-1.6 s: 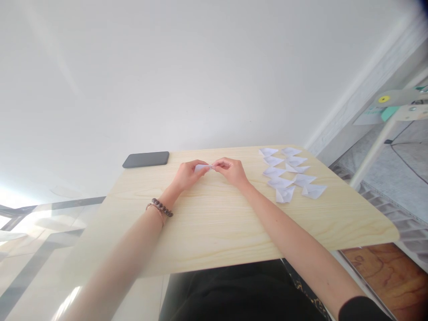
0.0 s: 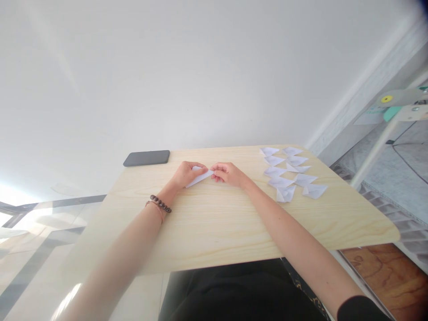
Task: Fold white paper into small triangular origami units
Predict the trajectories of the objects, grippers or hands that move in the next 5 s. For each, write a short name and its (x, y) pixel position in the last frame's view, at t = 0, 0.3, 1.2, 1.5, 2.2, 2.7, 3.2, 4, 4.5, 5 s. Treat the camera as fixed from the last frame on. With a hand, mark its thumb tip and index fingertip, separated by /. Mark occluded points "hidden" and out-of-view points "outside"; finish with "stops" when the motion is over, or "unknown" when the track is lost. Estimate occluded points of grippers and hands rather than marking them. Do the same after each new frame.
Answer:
white folded origami paper: (200, 177) (199, 177) (200, 176) (200, 176) (212, 162) (211, 163) (214, 164) (217, 167) stops
left hand: (208, 170)/(206, 171) (207, 170)/(206, 172) (208, 169)/(207, 171) (208, 169)/(207, 171) (204, 165)/(202, 162) (206, 167)/(203, 162) (207, 166)/(204, 166) (209, 174)/(207, 173) stops
right hand: (214, 173)/(210, 173) (212, 172)/(210, 174) (213, 173)/(210, 173) (213, 172)/(211, 173) (220, 163)/(219, 161) (217, 165)/(217, 165) (217, 165)/(219, 165) (216, 171)/(214, 170) (215, 172)/(214, 172) (215, 172)/(217, 174)

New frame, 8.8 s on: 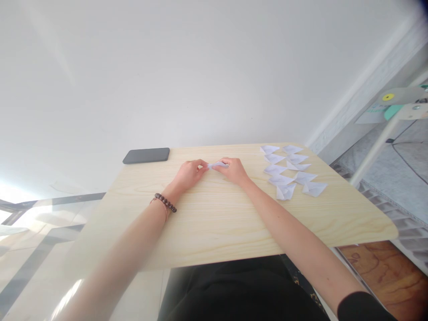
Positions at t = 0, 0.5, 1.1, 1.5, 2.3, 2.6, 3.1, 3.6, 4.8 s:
white folded origami paper: (217, 165) (217, 165) (218, 164) (216, 165) (217, 163) (217, 164) (211, 161) (210, 159) (213, 162)
right hand: (214, 167)/(215, 168) (214, 167)/(215, 167) (216, 165)/(220, 169) (216, 165)/(217, 167) (215, 165)/(215, 166) (214, 166)/(215, 168) (218, 159)/(215, 162) (219, 158)/(213, 163) (222, 157)/(220, 164)

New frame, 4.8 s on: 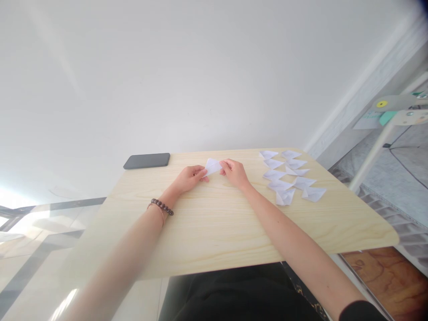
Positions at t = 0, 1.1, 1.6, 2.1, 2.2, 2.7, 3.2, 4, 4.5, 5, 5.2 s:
white folded origami paper: (213, 167) (210, 164) (215, 170) (212, 173) (211, 175) (211, 175) (208, 175) (206, 177) (211, 173) stops
left hand: (207, 170)/(208, 177) (210, 173)/(208, 162) (214, 174)/(212, 164) (209, 163)/(211, 177) (209, 164)/(210, 177) (206, 163)/(210, 175) (208, 165)/(211, 174) (207, 166)/(210, 171) (209, 169)/(213, 171) (208, 169)/(212, 171) (214, 177)/(213, 176)
right hand: (221, 163)/(220, 169) (214, 172)/(212, 170) (218, 172)/(216, 175) (211, 173)/(213, 172) (211, 173)/(211, 171) (212, 172)/(210, 171) (215, 172)/(211, 169) (211, 174)/(213, 178) (216, 168)/(221, 177) stops

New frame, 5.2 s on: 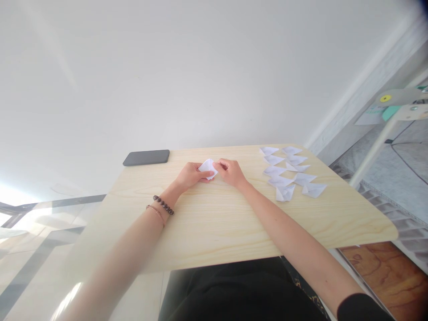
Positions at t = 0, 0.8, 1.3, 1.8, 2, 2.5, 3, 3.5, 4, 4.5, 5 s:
left hand: (214, 174)/(213, 173) (216, 178)/(215, 178) (216, 178)/(215, 177) (213, 168)/(213, 170) (208, 162)/(212, 164) (207, 163)/(209, 166) (208, 165)/(209, 165) (210, 167)/(210, 168) (212, 172)/(211, 171) (212, 176)/(209, 161) (213, 177)/(211, 169)
right hand: (216, 164)/(222, 172) (216, 163)/(217, 170) (217, 161)/(216, 166) (217, 162)/(218, 170) (216, 164)/(218, 172) (213, 168)/(218, 175) (213, 168)/(217, 175) (217, 163)/(220, 171) (216, 164)/(218, 170) (215, 167)/(216, 161) (214, 175)/(212, 170)

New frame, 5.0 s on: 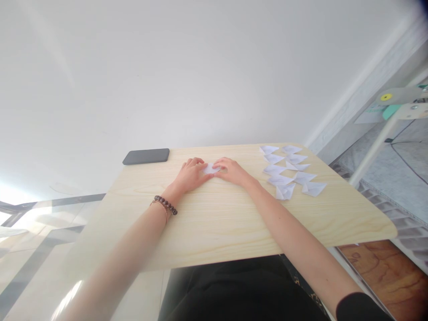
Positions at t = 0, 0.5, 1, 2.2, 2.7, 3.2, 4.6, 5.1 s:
left hand: (213, 176)/(211, 168) (211, 173)/(213, 174) (208, 169)/(209, 168) (210, 171)/(206, 169) (209, 168)/(206, 163) (211, 167)/(211, 166) (208, 167)/(209, 167) (207, 162)/(211, 166)
right hand: (214, 174)/(212, 169) (216, 168)/(214, 171) (215, 167)/(214, 169) (214, 166)/(218, 166) (214, 166)/(217, 166) (214, 163)/(216, 163) (213, 167)/(219, 175) (213, 165)/(219, 173)

